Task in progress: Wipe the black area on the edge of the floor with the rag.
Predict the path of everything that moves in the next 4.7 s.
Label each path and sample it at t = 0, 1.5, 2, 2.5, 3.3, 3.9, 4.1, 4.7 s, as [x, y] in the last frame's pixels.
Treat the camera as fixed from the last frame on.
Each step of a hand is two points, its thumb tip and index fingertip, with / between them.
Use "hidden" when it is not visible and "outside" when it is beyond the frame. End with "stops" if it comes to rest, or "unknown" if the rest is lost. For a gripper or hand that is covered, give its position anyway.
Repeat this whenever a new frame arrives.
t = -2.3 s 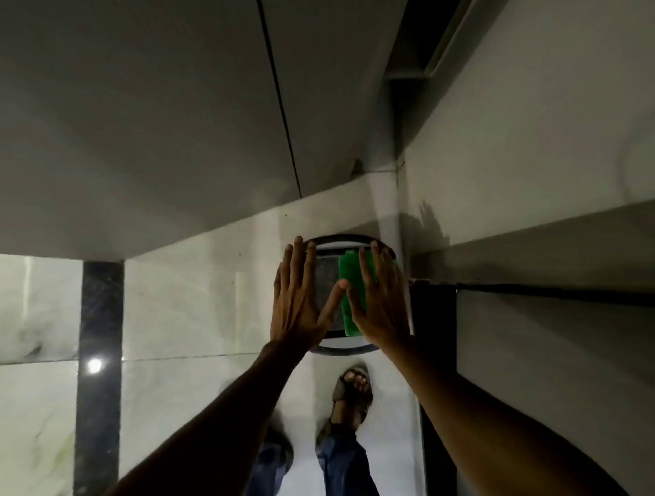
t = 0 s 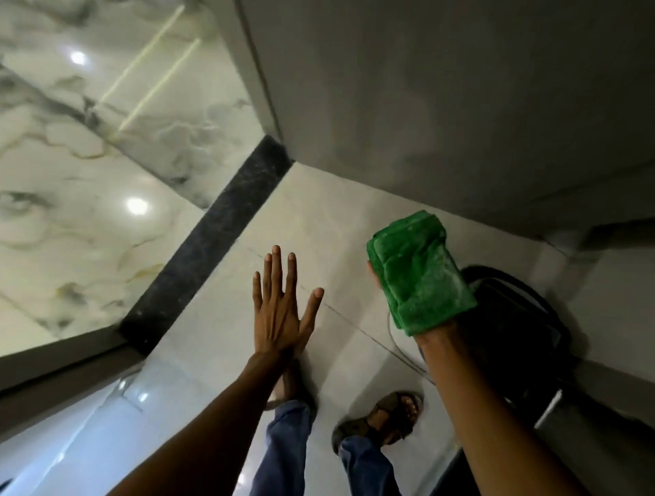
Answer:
green rag: [420, 273] [175, 291] [166, 301] [162, 310] [210, 233] [258, 175] [265, 167] [254, 177]
left hand: [320, 288]/[292, 252] [211, 346]/[183, 338] [219, 347]/[183, 340] unknown
right hand: [416, 282]/[401, 276] [170, 302]/[156, 279] [163, 311]/[140, 297] [159, 322]/[139, 316] [207, 237]/[194, 223] [251, 173]/[253, 155] [258, 165]/[263, 147] [250, 177]/[251, 159]

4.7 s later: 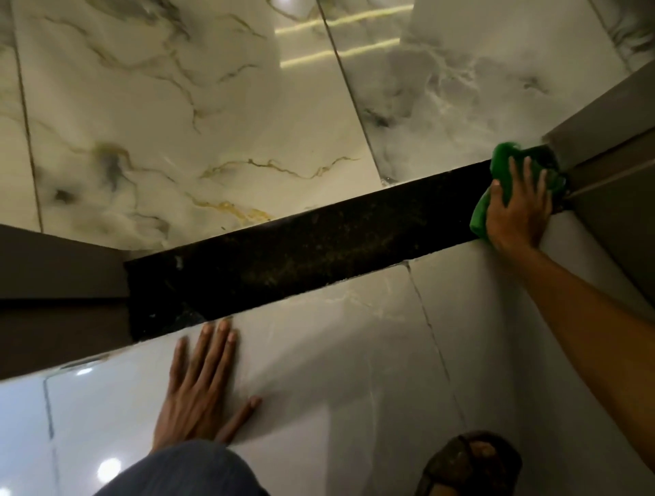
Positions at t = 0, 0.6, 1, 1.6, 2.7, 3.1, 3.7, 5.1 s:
green rag: [514, 187] [369, 221] [272, 249] [211, 279] [376, 248] [473, 211] [537, 183] [390, 220]
left hand: [256, 392]/[228, 332] [244, 387]/[219, 333] [231, 383]/[196, 337] [221, 382]/[172, 345] [307, 368]/[276, 311] [325, 371]/[300, 308] [359, 374]/[339, 307] [320, 375]/[299, 314]
right hand: [498, 181]/[518, 158] [344, 222]/[352, 187] [245, 257]/[244, 218] [199, 299]/[168, 273] [365, 255]/[361, 219] [458, 208]/[466, 177] [533, 178]/[557, 163] [367, 223]/[379, 186]

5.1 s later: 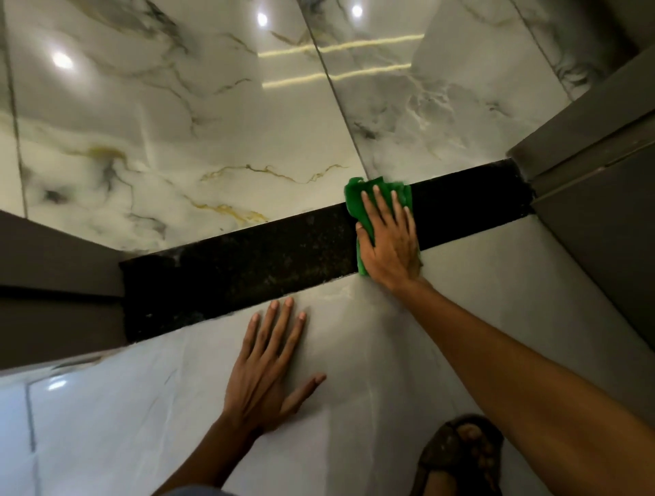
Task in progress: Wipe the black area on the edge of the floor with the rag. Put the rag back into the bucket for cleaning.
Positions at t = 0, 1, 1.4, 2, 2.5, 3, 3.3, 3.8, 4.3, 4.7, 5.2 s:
green rag: [381, 221] [216, 273] [188, 293] [256, 291] [424, 220] [544, 221] outside hidden hidden hidden outside
left hand: [319, 369]/[297, 310] [219, 391]/[168, 351] [196, 403]/[136, 368] [199, 403]/[139, 366] [230, 385]/[184, 334] [264, 418]/[171, 288] unknown
right hand: [360, 224]/[370, 190] [200, 297]/[182, 260] [183, 321]/[147, 296] [260, 300]/[241, 303] [425, 218]/[420, 204] [591, 237]/[556, 208] outside unknown

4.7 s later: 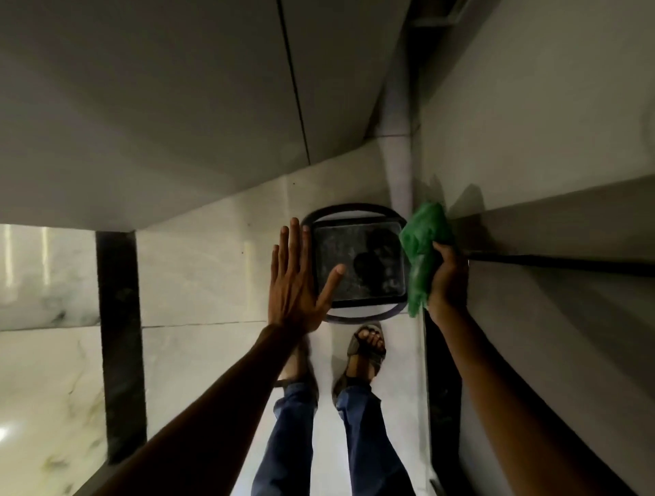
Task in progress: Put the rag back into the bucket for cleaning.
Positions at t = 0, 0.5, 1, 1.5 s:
green rag: [425, 251] [379, 250] stops
left hand: [338, 265]/[302, 224] [357, 267]/[329, 235] [351, 261]/[316, 231] [352, 265]/[323, 234]
right hand: [434, 245]/[427, 241] [363, 258]/[379, 230] stops

